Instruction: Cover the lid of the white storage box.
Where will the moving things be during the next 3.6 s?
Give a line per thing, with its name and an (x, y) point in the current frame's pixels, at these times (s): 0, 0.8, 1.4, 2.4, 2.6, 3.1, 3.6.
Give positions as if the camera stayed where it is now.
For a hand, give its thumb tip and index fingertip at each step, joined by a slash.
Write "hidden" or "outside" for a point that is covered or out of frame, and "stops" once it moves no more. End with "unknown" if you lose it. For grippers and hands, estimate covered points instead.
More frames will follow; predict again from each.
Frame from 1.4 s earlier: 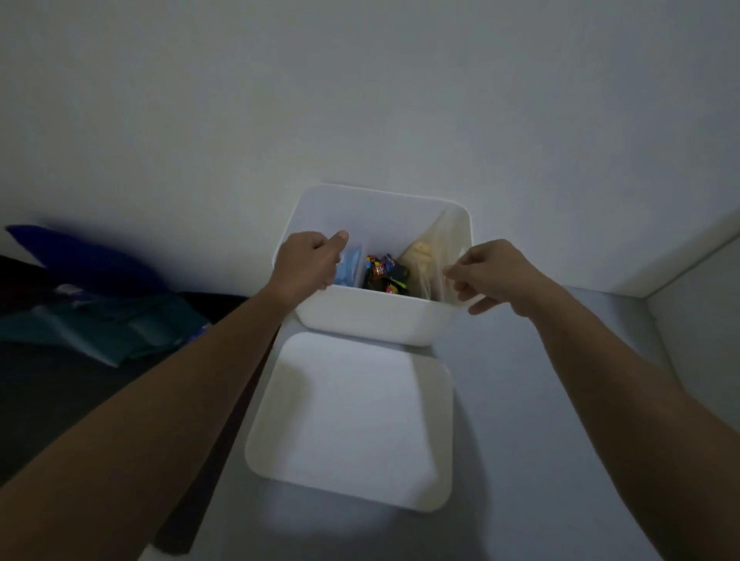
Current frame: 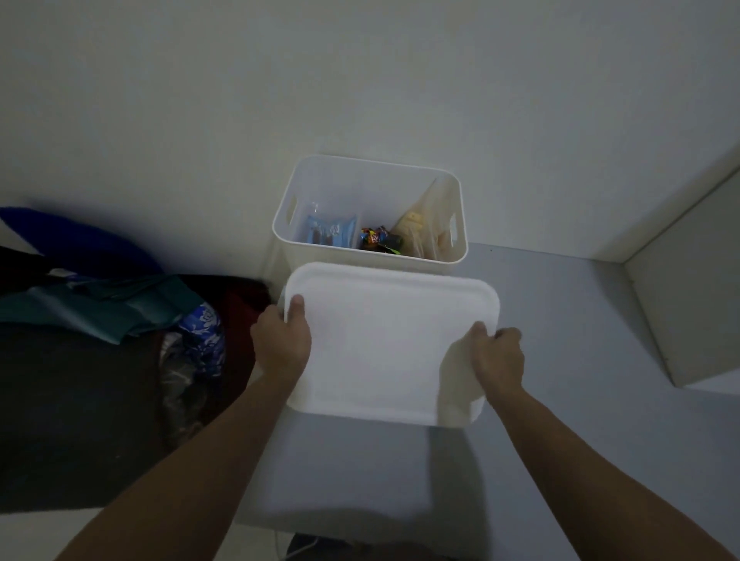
white plastic box lid: (388, 344) (386, 206) (377, 198) (375, 201) stops
left hand: (293, 295)/(289, 320) (294, 185)/(282, 171) (296, 186)/(290, 171) (289, 194)/(287, 185) (289, 194)/(289, 184) (304, 202)/(292, 209) (354, 256)/(320, 231)
right hand: (481, 324)/(497, 334) (483, 233)/(479, 222) (464, 209)/(467, 198) (457, 226)/(454, 221) (455, 221)/(453, 222) (448, 222)/(443, 231) (441, 261)/(451, 244)

